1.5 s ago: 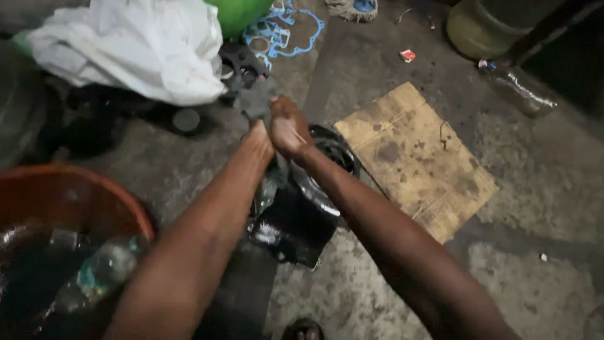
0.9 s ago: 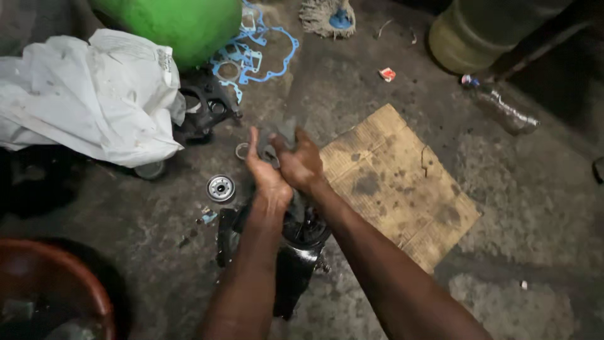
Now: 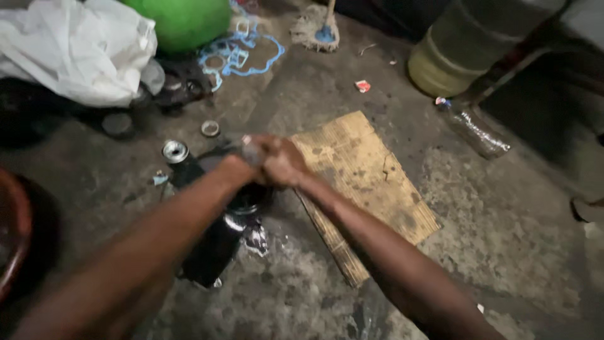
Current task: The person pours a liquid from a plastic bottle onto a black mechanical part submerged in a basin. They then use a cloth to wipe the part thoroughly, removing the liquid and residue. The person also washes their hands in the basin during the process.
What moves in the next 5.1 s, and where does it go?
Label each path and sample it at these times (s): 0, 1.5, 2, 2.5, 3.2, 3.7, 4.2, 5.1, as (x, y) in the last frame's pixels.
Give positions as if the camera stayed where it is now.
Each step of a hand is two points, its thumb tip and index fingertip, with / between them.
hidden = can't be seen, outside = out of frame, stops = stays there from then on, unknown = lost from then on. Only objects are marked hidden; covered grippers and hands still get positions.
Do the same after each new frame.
grey cloth rag: (253, 155) (347, 130) (369, 121) (392, 128) (329, 135) (340, 99) (330, 110) (330, 109)
left hand: (280, 165)/(269, 163) (335, 94)/(354, 106) (387, 134)/(351, 113) (406, 144)/(404, 120) (336, 109)/(345, 114) (341, 102)/(348, 103) (327, 105)/(328, 105) (279, 80)/(295, 100)
right hand: (261, 153)/(251, 140) (353, 115)/(347, 110) (359, 126)/(357, 118) (355, 146)/(353, 126) (343, 144)/(348, 142) (348, 91)/(330, 93) (332, 101)/(326, 97) (327, 110)/(331, 100)

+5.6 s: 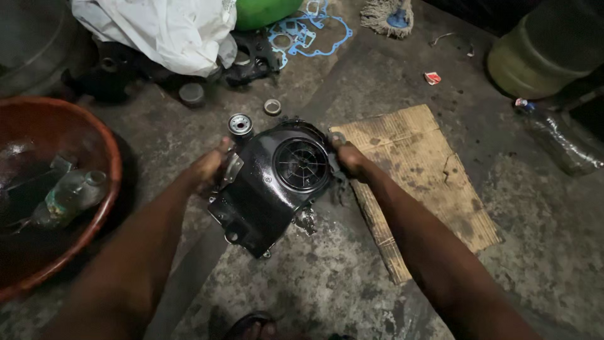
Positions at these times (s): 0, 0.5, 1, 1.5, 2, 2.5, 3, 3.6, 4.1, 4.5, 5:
grey cloth rag: (339, 162) (313, 179) (299, 169) (322, 155) (377, 138) (356, 162) (351, 154) (358, 159) (352, 147) (358, 139) (365, 150)
large black engine cover with round grille: (271, 189) (239, 207) (191, 232) (204, 227) stops
smaller round black housing: hidden hidden (265, 171) (293, 184) (362, 167) (330, 170) (328, 172) (333, 166) stops
left hand: (227, 139)/(242, 163) (185, 136)/(191, 163) (161, 146)/(152, 160) (297, 177)/(292, 146) (335, 188)/(335, 147) (339, 165)/(328, 145) (346, 164)/(336, 134) (345, 164)/(334, 145) (345, 162)/(334, 149) (347, 163)/(330, 149) (350, 165)/(332, 145)
right hand: (337, 136)/(337, 151) (303, 161)/(305, 158) (301, 191)/(293, 179) (324, 169)/(318, 158) (365, 149)/(371, 149) (368, 127)/(371, 132) (356, 151)/(360, 139) (364, 150)/(360, 134) (351, 157)/(353, 141) (367, 158)/(356, 139) (368, 144)/(366, 132)

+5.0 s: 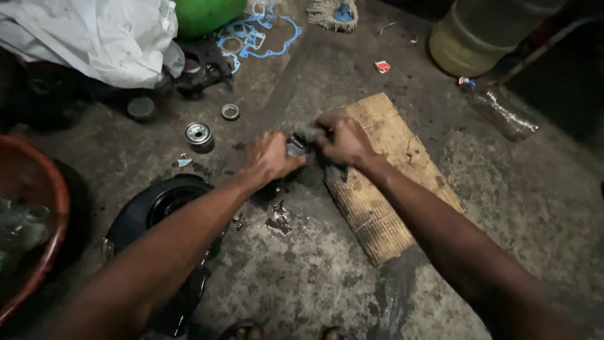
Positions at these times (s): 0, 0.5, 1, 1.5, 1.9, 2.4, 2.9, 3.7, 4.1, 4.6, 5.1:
grey cloth rag: (318, 142) (303, 149) (316, 148) (307, 162) (327, 145) (327, 166) (297, 133) (291, 138) (307, 160) (290, 159) (305, 117)
smaller round black housing: (288, 162) (304, 185) (303, 176) (294, 169) (299, 163) (301, 166) (289, 164) (292, 166) (287, 164) (284, 171) (297, 147)
left hand: (306, 159)/(286, 142) (293, 140)/(290, 152) (293, 180)/(296, 151) (295, 167)/(293, 143) (299, 172)/(284, 143) (299, 166)/(285, 150) (294, 160)/(284, 144) (289, 156)/(274, 143) (286, 161)/(275, 148) (286, 157)/(277, 149) (284, 151)/(264, 141)
right hand: (320, 136)/(316, 124) (299, 147)/(303, 131) (323, 144)/(324, 132) (309, 137)/(315, 141) (329, 113)/(337, 116) (332, 147)/(326, 148) (305, 150)/(301, 133) (292, 156)/(285, 143) (314, 131)/(315, 141) (296, 130)/(298, 131) (333, 89)/(328, 74)

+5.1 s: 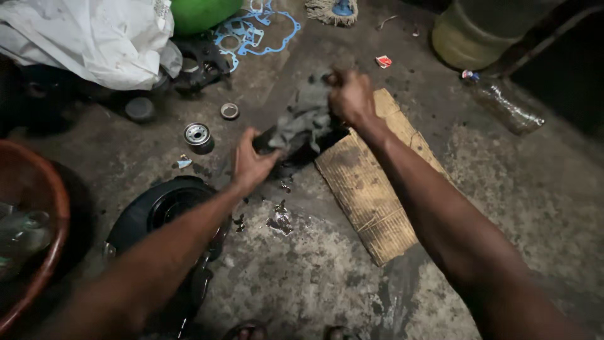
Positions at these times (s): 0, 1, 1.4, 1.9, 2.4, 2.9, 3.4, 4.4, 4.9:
grey cloth rag: (305, 115) (285, 159) (313, 145) (328, 136) (323, 139) (303, 152) (331, 161) (321, 170) (350, 160)
smaller round black housing: (297, 146) (289, 161) (292, 156) (301, 155) (302, 156) (299, 161) (308, 163) (315, 171) (315, 162)
left hand: (284, 151)/(264, 140) (288, 171)/(280, 150) (298, 171)/(279, 144) (299, 169)/(283, 144) (302, 169)/(289, 146) (306, 168)/(294, 155) (298, 175)/(289, 146) (303, 182)/(297, 146) (294, 178)/(288, 146)
right hand: (333, 87)/(328, 70) (277, 138)/(288, 121) (299, 112)/(310, 111) (316, 109)/(327, 110) (312, 114)/(321, 117) (298, 134)/(304, 132) (312, 148)/(313, 145) (298, 162)/(308, 157) (346, 128)/(347, 136)

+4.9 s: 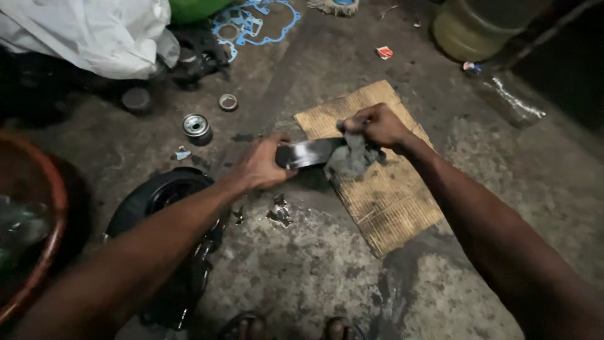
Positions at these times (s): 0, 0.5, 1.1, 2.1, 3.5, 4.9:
grey cloth rag: (351, 154) (318, 132) (324, 152) (333, 155) (360, 140) (351, 139)
smaller round black housing: (316, 156) (294, 158) (291, 156) (291, 153) (296, 148) (299, 153)
left hand: (295, 172)/(288, 140) (323, 157)/(315, 103) (319, 124)/(316, 103) (321, 134)/(324, 119) (335, 114)/(311, 120) (336, 119)/(311, 124)
right hand: (348, 122)/(348, 130) (311, 123)/(315, 121) (331, 97)/(333, 112) (323, 105)/(337, 114) (362, 114)/(377, 107) (342, 136)/(333, 129)

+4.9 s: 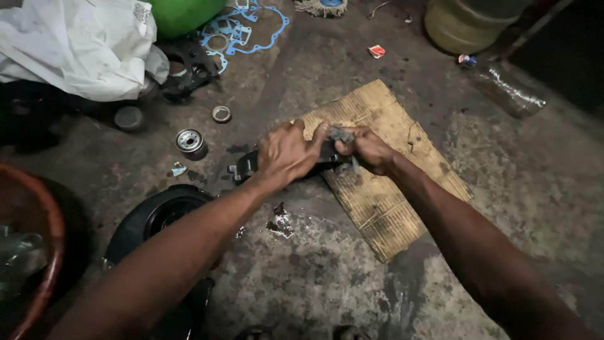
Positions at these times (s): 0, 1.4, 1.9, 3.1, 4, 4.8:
grey cloth rag: (343, 144) (315, 134) (297, 138) (271, 154) (281, 157) (273, 158)
smaller round black housing: (291, 162) (293, 166) (272, 171) (254, 188) (262, 184) (254, 185)
left hand: (325, 126)/(302, 132) (307, 132)/(316, 105) (272, 98)/(253, 103) (265, 126)/(273, 148) (274, 140)/(277, 148) (262, 139)/(266, 152)
right hand: (334, 142)/(325, 135) (310, 118)/(302, 123) (291, 136)/(296, 140) (264, 147)/(264, 144) (290, 172)/(276, 166) (275, 145)/(266, 148)

